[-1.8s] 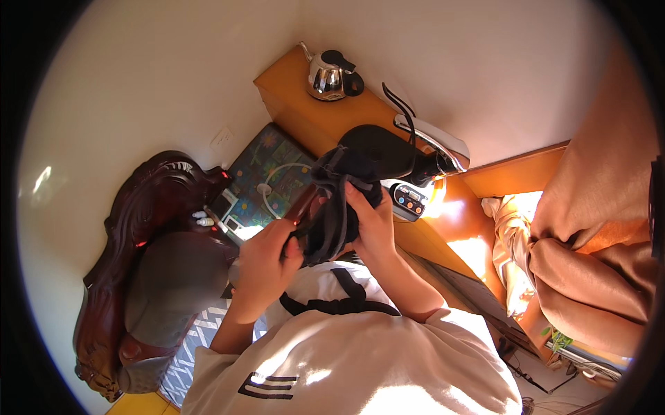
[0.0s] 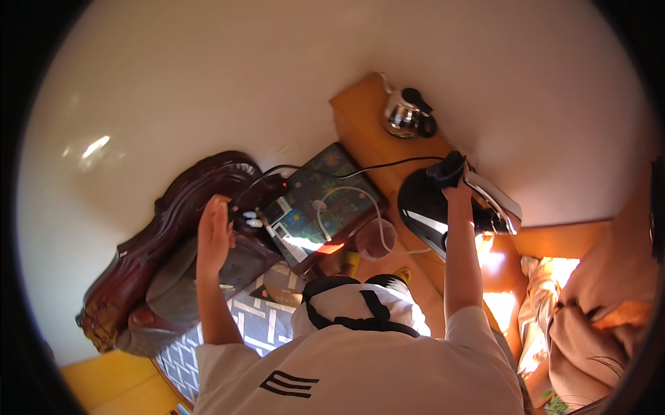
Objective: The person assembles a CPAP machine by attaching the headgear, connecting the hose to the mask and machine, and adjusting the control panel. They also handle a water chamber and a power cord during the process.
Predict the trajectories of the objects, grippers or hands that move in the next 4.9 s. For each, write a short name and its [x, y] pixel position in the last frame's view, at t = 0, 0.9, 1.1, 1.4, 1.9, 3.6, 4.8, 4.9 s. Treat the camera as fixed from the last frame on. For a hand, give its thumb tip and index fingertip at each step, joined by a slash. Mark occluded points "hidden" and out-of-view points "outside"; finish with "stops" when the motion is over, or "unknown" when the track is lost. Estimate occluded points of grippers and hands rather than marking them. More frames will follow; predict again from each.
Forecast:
dark blue cleaning cloth: [448, 170] [308, 226] [326, 229] [359, 252] [446, 274] [468, 295] [459, 213] [444, 247]
black power cord: [338, 174] [374, 167] [374, 162] [396, 171] [415, 177] [379, 136] [422, 146] [422, 146]
left hand: [221, 204]/[232, 205] [291, 239]/[275, 204] [309, 243]/[291, 211] [347, 252]/[335, 220] [388, 255]/[392, 217] [253, 168]/[264, 170] [399, 192]/[396, 197] [398, 192]/[395, 197]
right hand: [464, 159]/[453, 154] [308, 208]/[305, 199] [337, 208]/[326, 200] [378, 220]/[359, 213] [434, 287]/[449, 265] [465, 300]/[473, 281] [441, 212]/[450, 192] [431, 226]/[438, 206]

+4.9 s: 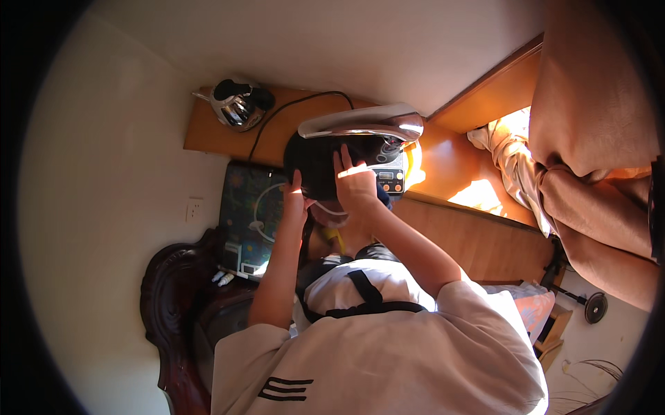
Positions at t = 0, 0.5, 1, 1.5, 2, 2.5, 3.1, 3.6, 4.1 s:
dark blue cleaning cloth: [374, 187] [299, 154] [338, 146] [340, 183] [344, 150] [334, 221] [375, 145] [379, 179] [433, 166]
black water dispenser machine: [346, 156] [348, 156] [348, 152] [355, 154] [355, 153] [357, 152] [354, 154] [353, 157] [359, 158]
left hand: [295, 170]/[301, 173] [295, 170]/[303, 169] [293, 172]/[311, 170] [290, 167]/[317, 161] [299, 165]/[316, 168] [295, 166]/[310, 170] [298, 164]/[312, 168] [295, 164]/[307, 167] [293, 163]/[305, 167]
right hand: [346, 178]/[340, 153] [299, 156]/[301, 146] [330, 136]/[334, 130] [316, 187]/[318, 173] [351, 167]/[350, 144] [327, 220]/[307, 202] [349, 157]/[361, 139] [380, 186]/[375, 172] [435, 166]/[443, 145]

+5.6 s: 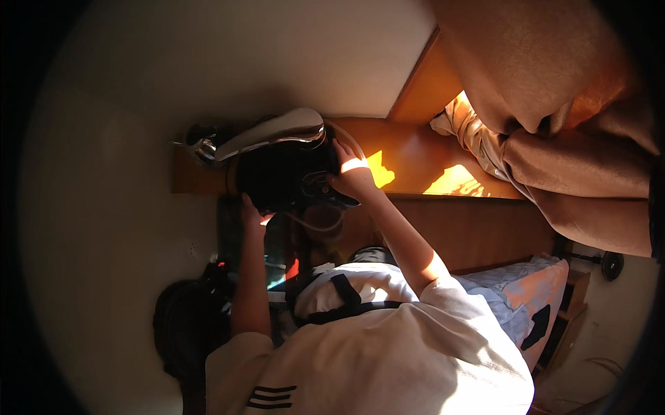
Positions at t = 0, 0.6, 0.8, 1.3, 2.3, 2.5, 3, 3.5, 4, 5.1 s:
dark blue cleaning cloth: [337, 166] [319, 209] [348, 211] [340, 199] [335, 205] [283, 206] [367, 211] [419, 182] [414, 150] [436, 164]
translucent hose with round cap: [317, 228] [317, 228] [317, 228] [317, 228] [317, 228] [317, 228] [317, 228] [317, 228] [317, 228] [296, 236]
left hand: [243, 191]/[255, 195] [248, 189]/[264, 193] [250, 189]/[265, 191] [250, 187]/[264, 191] [256, 187]/[268, 194] [255, 187]/[266, 196] [255, 187]/[267, 194] [260, 234]/[272, 234] [312, 291]/[315, 292] [271, 245]/[262, 245]
right hand: [329, 176]/[336, 140] [329, 229]/[314, 202] [351, 219]/[342, 193] [348, 208]/[346, 182] [339, 220]/[324, 198] [284, 224]/[269, 201] [373, 219]/[371, 195] [428, 179]/[427, 157] [416, 161]/[418, 138] [444, 163]/[441, 150]

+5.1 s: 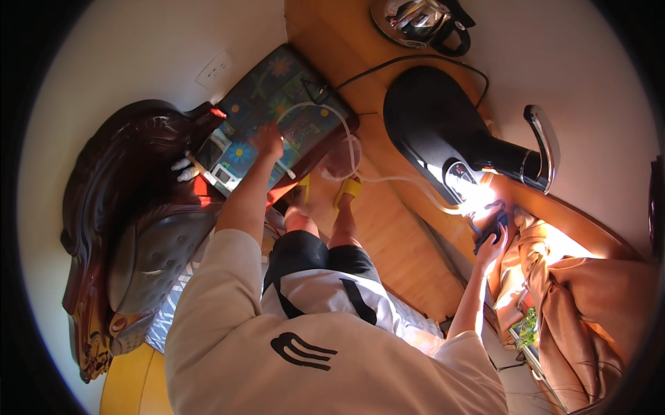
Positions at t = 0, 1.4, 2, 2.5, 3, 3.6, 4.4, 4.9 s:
dark blue cleaning cloth: [489, 228] [593, 332] [561, 328] [482, 331] [437, 306] [451, 274] [519, 290] [516, 331]
translucent hose with round cap: [353, 171] [444, 242] [429, 250] [429, 270] [469, 230] [376, 291] [371, 212] [378, 307]
left hand: [282, 136]/[273, 127] [477, 313]/[518, 280] [473, 283]/[516, 276] [452, 277]/[476, 275] [402, 309]/[420, 302] [385, 367]/[376, 371] [257, 348]/[247, 327] outside/[451, 380]
right hand: [495, 235]/[501, 225] [530, 308]/[593, 282] [532, 294]/[547, 285] [453, 322]/[501, 279] [422, 297]/[437, 287] [431, 265]/[446, 254] [490, 265]/[506, 255] [488, 303]/[505, 300]

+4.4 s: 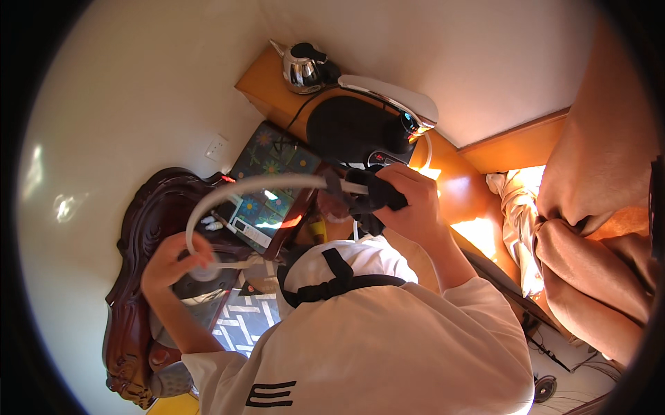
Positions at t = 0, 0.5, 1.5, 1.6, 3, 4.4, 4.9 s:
dark blue cleaning cloth: [372, 194] [349, 213] [434, 148] [434, 146] [466, 187] stops
translucent hose with round cap: [265, 183] [286, 251] [284, 243] [285, 243] [283, 221] [319, 238] [308, 228]
left hand: [205, 259]/[207, 255] [279, 307]/[305, 273] [75, 353]/[78, 338] [74, 356]/[81, 345] [185, 276]/[222, 295] [256, 182]/[300, 183] [368, 253]/[368, 179]
right hand: [373, 199]/[378, 182] [362, 221]/[361, 206] [427, 161]/[435, 152] [428, 158]/[436, 150] [306, 292]/[295, 243] [360, 210]/[370, 180] [339, 269]/[384, 214]

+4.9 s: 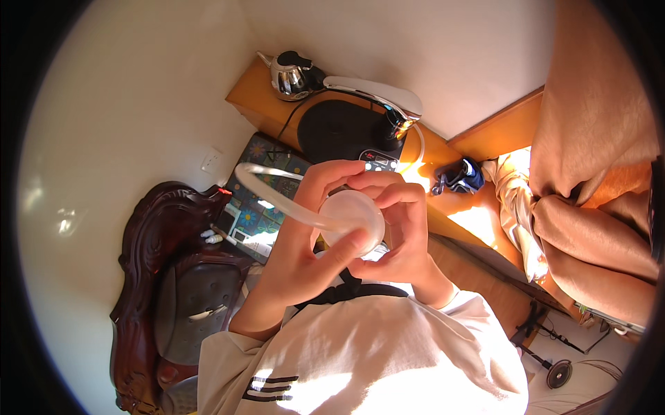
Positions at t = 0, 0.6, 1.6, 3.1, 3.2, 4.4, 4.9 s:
translucent hose with round cap: [303, 215] [342, 208] [416, 210] [379, 202] [378, 198] [459, 192] [426, 131]
left hand: [362, 233]/[357, 164] [372, 207]/[389, 169] [324, 206]/[315, 173] [355, 201]/[349, 197] [354, 195]/[349, 190] [366, 125]/[372, 138] [307, 83]/[302, 89]
right hand: [338, 257]/[375, 196] [386, 229]/[409, 183] [600, 255]/[606, 224] [402, 241]/[402, 198] [404, 234]/[402, 193] [585, 287]/[591, 258] [534, 200]/[528, 185]

